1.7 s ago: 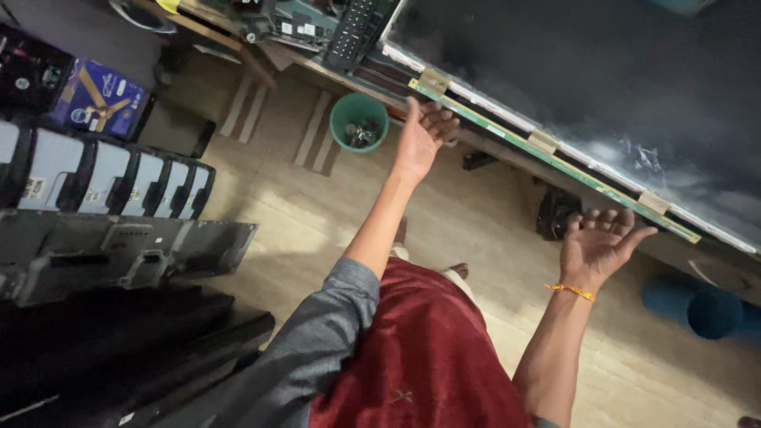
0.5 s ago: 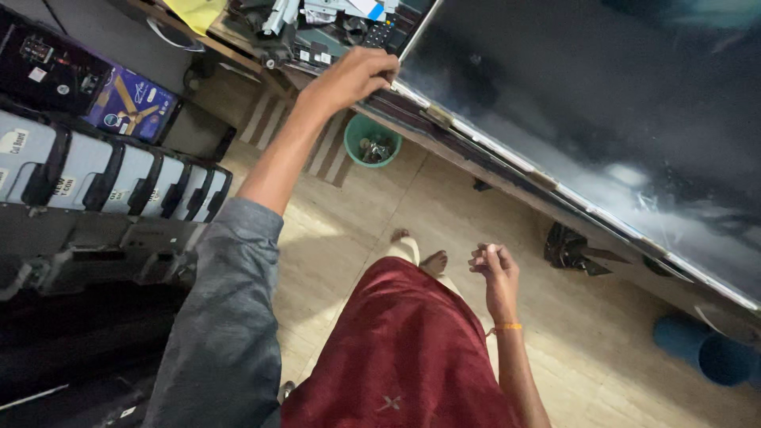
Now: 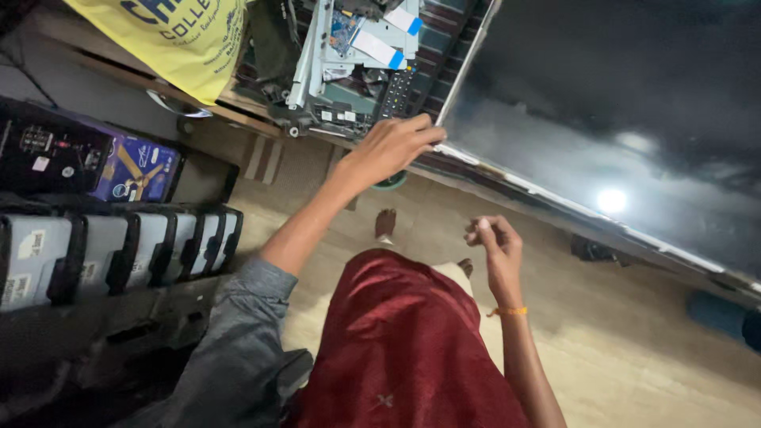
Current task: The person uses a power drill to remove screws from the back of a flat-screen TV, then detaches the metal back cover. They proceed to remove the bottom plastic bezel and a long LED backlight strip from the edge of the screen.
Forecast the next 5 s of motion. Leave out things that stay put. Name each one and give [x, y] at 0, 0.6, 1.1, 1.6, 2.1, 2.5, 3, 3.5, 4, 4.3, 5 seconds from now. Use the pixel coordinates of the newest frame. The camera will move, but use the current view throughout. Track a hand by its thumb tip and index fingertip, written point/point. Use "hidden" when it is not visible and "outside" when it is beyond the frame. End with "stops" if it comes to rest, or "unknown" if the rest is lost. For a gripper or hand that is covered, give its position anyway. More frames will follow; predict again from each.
left hand: [428, 147]/[435, 136] [404, 170]/[406, 164] [433, 182]/[431, 168] [429, 175]/[427, 164] [428, 177]/[426, 164] [428, 174]/[426, 165] [428, 166]/[440, 165] [438, 163]/[440, 168] [438, 166]/[436, 170] [441, 164]/[447, 158] [446, 185]/[452, 162]
right hand: [480, 223]/[472, 225] [440, 240]/[435, 239] [431, 236]/[429, 237] [430, 236]/[428, 237] [427, 235]/[424, 235] [435, 217]/[434, 218] [428, 224]/[427, 225] [423, 227]/[423, 228] [429, 208]/[434, 207] [451, 186]/[457, 185] [485, 156]/[489, 160]

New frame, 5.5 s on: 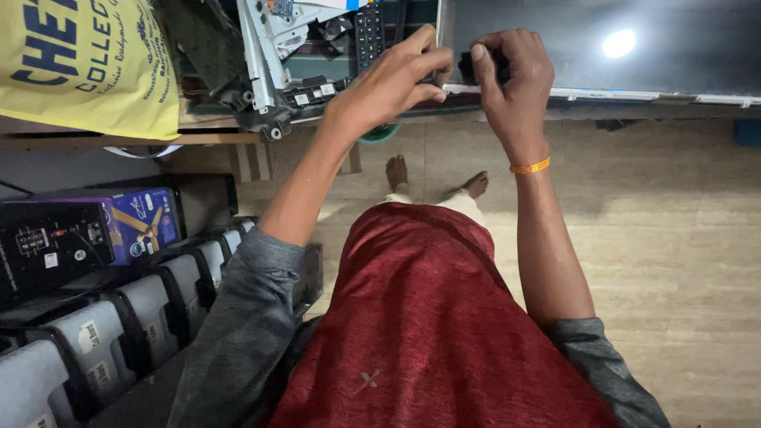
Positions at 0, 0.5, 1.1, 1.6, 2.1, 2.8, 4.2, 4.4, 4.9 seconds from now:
left hand: [444, 101]/[440, 71] [440, 104]/[439, 71] [442, 96]/[429, 73] [443, 103]/[437, 79] [446, 102]/[434, 74] [445, 102]/[439, 75] [447, 97]/[435, 81] [438, 100]/[435, 73] [423, 94]/[434, 78]

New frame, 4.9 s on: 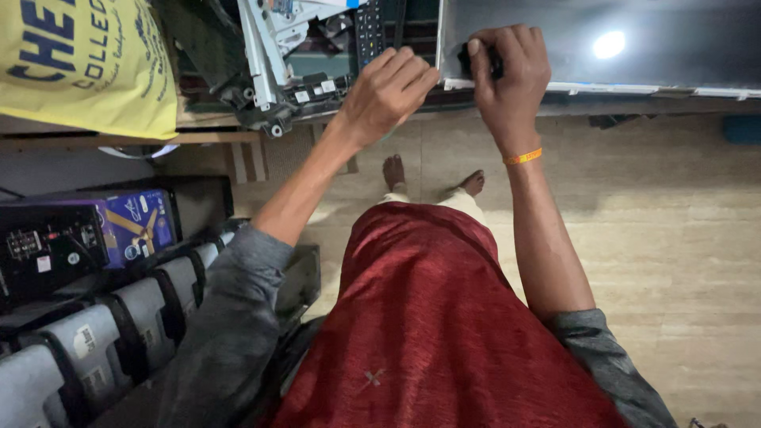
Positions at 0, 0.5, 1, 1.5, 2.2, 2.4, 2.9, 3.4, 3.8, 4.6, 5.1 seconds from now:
left hand: [418, 89]/[429, 73] [440, 124]/[434, 119] [420, 86]/[411, 80] [448, 92]/[438, 79] [440, 94]/[459, 76] [438, 81]/[446, 70] [434, 82]/[422, 66] [452, 73]/[451, 59] outside outside outside
right hand: [474, 40]/[479, 44] [483, 34]/[487, 36] [482, 42]/[487, 46] [482, 39]/[486, 44] [488, 43]/[492, 43] [487, 43]/[491, 40] [484, 28]/[492, 32] [506, 27]/[516, 18] outside outside outside

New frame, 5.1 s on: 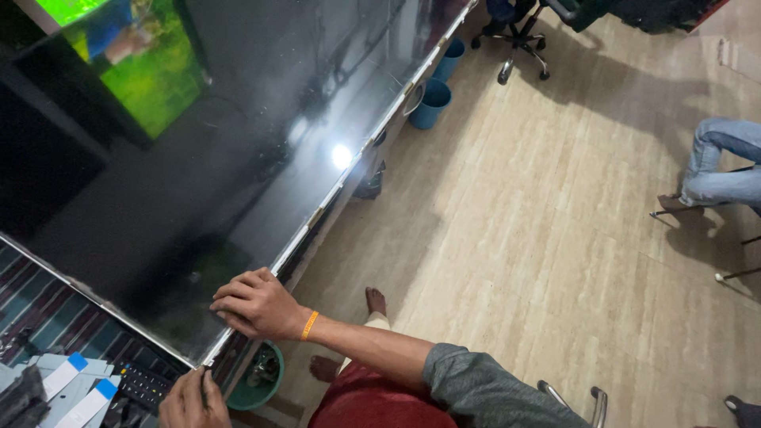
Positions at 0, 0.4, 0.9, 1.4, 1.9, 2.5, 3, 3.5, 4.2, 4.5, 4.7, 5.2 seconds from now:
left hand: [208, 376]/[199, 372] [207, 374]/[201, 370] [210, 364]/[200, 362] [207, 356]/[203, 356] [201, 369]/[195, 377] [190, 383]/[194, 369] [188, 378]/[190, 376] [194, 371]/[200, 367] [201, 368]/[203, 371] [198, 360]/[209, 365] [207, 355]/[208, 362] [198, 357]/[187, 350]
right hand: [223, 318]/[217, 310] [221, 319]/[212, 312] [222, 315]/[213, 306] [256, 259]/[230, 267] [230, 309]/[235, 300] [230, 313]/[226, 291] [236, 307]/[230, 293] [244, 300]/[240, 273] [266, 289]/[267, 285] [252, 356]/[255, 345] [252, 368]/[253, 356] [256, 370]/[261, 358]

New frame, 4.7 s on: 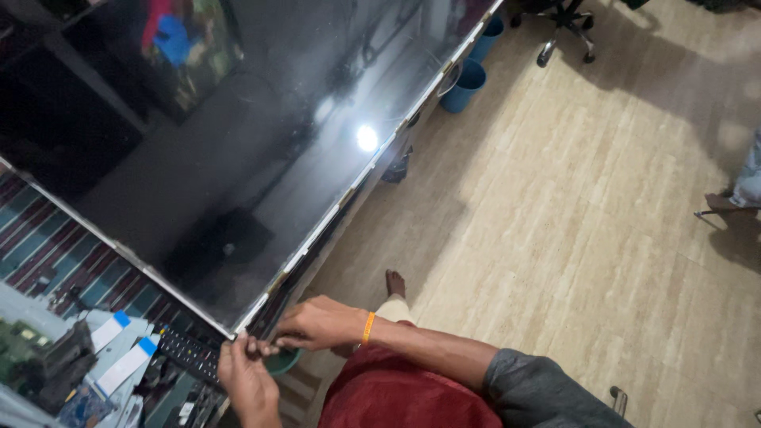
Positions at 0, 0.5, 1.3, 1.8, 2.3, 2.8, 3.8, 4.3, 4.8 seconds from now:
left hand: [242, 333]/[243, 341] [235, 333]/[226, 326] [240, 320]/[229, 316] [236, 329]/[222, 332] [261, 352]/[271, 351] [257, 371]/[248, 373] [240, 340]/[231, 333] [252, 347]/[244, 339] [242, 352]/[236, 348]
right hand: [283, 347]/[284, 337] [287, 350]/[292, 340] [296, 347]/[297, 338] [298, 354]/[300, 343] [313, 369]/[309, 361] [301, 378]/[302, 370] [289, 356]/[292, 344] [271, 326]/[272, 315] [254, 288]/[255, 280]

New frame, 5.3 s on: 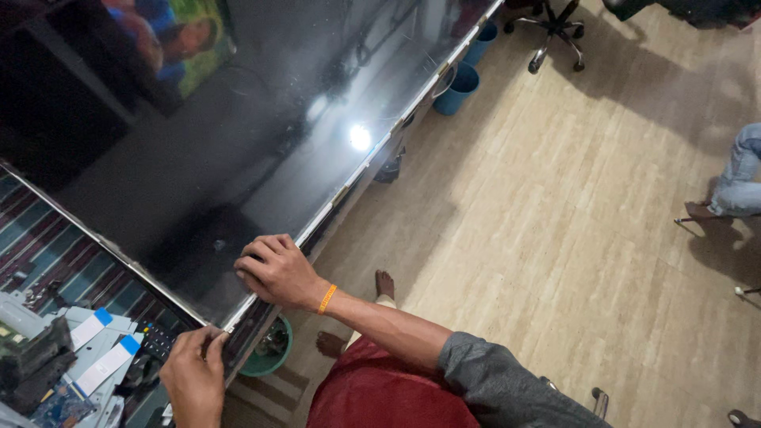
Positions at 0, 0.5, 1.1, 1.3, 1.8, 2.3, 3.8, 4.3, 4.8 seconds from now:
left hand: [222, 336]/[216, 331] [223, 337]/[217, 330] [221, 330]/[213, 325] [223, 331]/[215, 326] [233, 343]/[222, 344] [241, 360]/[249, 358] [320, 385]/[326, 387] [328, 398]/[324, 409] [295, 339]/[288, 333]
right hand: [243, 275]/[243, 268] [243, 273]/[242, 265] [243, 270]/[242, 263] [244, 272]/[241, 263] [248, 275]/[246, 267] [253, 298]/[246, 289] [293, 288]/[288, 283] [284, 307]/[278, 302] [344, 229]/[342, 223]

